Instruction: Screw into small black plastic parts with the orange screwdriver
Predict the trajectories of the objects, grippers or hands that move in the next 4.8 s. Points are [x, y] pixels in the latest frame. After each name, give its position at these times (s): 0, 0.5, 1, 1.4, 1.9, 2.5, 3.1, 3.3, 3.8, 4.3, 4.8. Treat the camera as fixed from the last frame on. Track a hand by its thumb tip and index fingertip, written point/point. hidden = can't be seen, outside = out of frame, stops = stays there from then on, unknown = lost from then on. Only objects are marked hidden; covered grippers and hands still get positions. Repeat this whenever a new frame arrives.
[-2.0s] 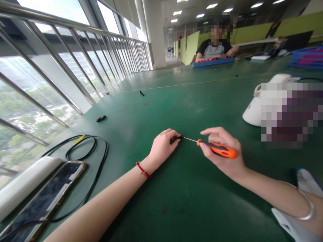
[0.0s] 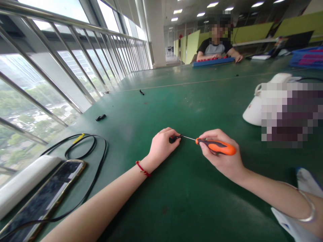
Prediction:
orange screwdriver: [212, 145] [210, 140] [209, 140] [214, 142] [216, 143] [215, 145] [213, 146] [214, 142] [215, 147] [214, 146] [210, 137]
right hand: [201, 143]/[201, 141] [202, 141]/[202, 138] [201, 141]/[201, 139] [204, 142]/[205, 142] [204, 142]/[208, 143] [202, 142]/[206, 144] [201, 143]/[203, 139] [202, 141]/[211, 126] [198, 144]/[201, 139] [202, 142]/[203, 138] [203, 144]/[210, 130]

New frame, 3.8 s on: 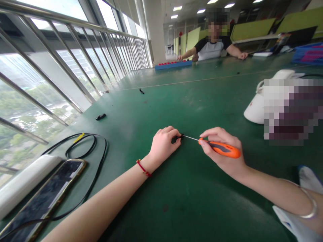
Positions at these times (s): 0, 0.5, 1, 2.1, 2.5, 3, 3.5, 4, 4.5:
orange screwdriver: [216, 146] [215, 144] [211, 136] [207, 134] [198, 116] [186, 100] [180, 105] [187, 104] [188, 103]
small black plastic part: [177, 138] [177, 138] [177, 138] [174, 135] [176, 131] [176, 127] stops
left hand: [179, 139]/[180, 139] [179, 139]/[180, 139] [177, 139]/[180, 138] [176, 136]/[179, 135] [176, 133]/[180, 132] [179, 129]/[180, 128] stops
right hand: [199, 142]/[202, 138] [202, 141]/[203, 137] [203, 143]/[211, 128] [201, 134]/[206, 126] [193, 105]/[194, 112] [179, 90]/[186, 98] [172, 98]/[177, 102] [180, 94]/[187, 101] [184, 97]/[183, 94]

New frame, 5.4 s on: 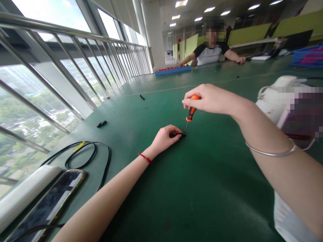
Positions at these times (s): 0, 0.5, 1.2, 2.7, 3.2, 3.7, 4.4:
orange screwdriver: [191, 112] [189, 111] [191, 116] [207, 139] stops
left hand: [180, 136]/[182, 135] [179, 136]/[182, 135] [178, 137]/[181, 136] [177, 136]/[179, 135] [176, 135]/[178, 135] [180, 135]/[179, 129] [174, 133]/[176, 132]
right hand: [184, 104]/[188, 108] [184, 109]/[186, 106] [182, 109]/[188, 114] [201, 139]/[202, 135] [201, 140]/[202, 129] [202, 134]/[201, 138] [202, 136]/[201, 138]

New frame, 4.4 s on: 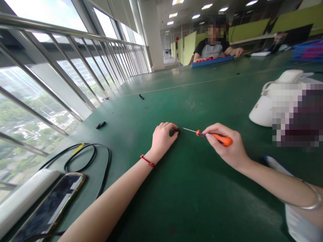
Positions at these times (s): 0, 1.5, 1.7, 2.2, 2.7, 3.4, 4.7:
orange screwdriver: [210, 136] [207, 139] [206, 132] [207, 139] [206, 133] [207, 134] [198, 139]
right hand: [205, 135]/[204, 137] [202, 139]/[203, 130] [204, 137]/[206, 127] [200, 139]/[203, 131] [202, 140]/[206, 125] [201, 136]/[200, 134] [196, 146]/[192, 139]

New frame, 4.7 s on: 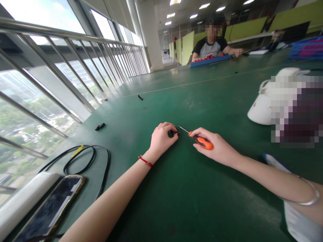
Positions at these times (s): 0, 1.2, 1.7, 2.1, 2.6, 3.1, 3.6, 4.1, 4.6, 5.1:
orange screwdriver: [197, 138] [197, 139] [197, 139] [197, 139] [197, 139] [197, 139] [198, 139] [207, 134] [214, 140] [212, 141]
small black plastic part: [173, 134] [110, 131] [111, 131] [111, 130] [111, 131] [135, 119] [178, 129] [177, 136] stops
left hand: [176, 134]/[177, 134] [111, 129]/[108, 128] [110, 131]/[108, 130] [111, 131]/[109, 130] [113, 131]/[109, 131] [140, 121]/[139, 120] [180, 132]/[183, 130] [180, 137]/[183, 136] stops
right hand: [195, 146]/[191, 139] [194, 148]/[191, 140] [195, 148]/[190, 140] [195, 148]/[190, 140] [194, 148]/[190, 140] [194, 148]/[190, 140] [194, 146]/[190, 138] [201, 136]/[201, 134] [205, 139]/[206, 141] [204, 140]/[204, 143]

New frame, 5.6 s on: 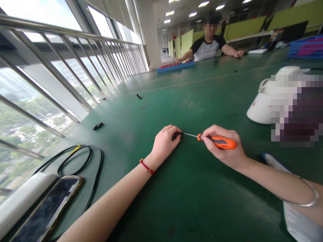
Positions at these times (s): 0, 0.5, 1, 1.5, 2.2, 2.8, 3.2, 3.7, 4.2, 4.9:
orange screwdriver: [212, 140] [213, 134] [212, 135] [213, 140] [212, 142] [209, 133] [211, 138] [211, 140] [209, 134] [207, 133]
right hand: [204, 138]/[204, 142] [204, 134]/[207, 128] [204, 137]/[208, 125] [202, 138]/[204, 131] [203, 140]/[203, 131] [204, 139]/[207, 126] [203, 140]/[205, 127] [202, 138]/[203, 133] [204, 137]/[207, 124] [204, 138]/[206, 124]

